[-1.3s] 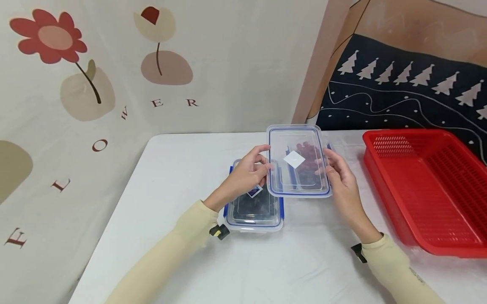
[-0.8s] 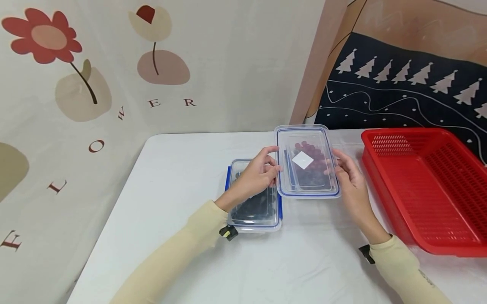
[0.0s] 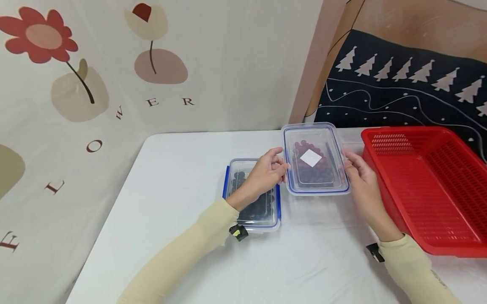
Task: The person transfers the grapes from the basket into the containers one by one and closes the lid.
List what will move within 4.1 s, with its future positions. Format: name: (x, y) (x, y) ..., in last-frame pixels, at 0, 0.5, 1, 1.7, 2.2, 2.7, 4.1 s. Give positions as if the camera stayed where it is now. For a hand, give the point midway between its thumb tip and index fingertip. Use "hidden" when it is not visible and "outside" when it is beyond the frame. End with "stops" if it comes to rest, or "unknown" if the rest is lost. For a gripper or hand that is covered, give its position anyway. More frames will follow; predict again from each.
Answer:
clear plastic lid with blue seal: (315, 159) (328, 141) (334, 153) (319, 161) (316, 162) (314, 161) (322, 168)
clear container of red grapes: (313, 165) (313, 165) (313, 165) (313, 165) (313, 165) (317, 166) (324, 172)
left hand: (280, 156) (285, 151) (289, 147) (291, 162) (289, 164) (288, 159) (296, 166)
right hand: (342, 155) (353, 150) (353, 151) (337, 155) (333, 157) (331, 155) (340, 166)

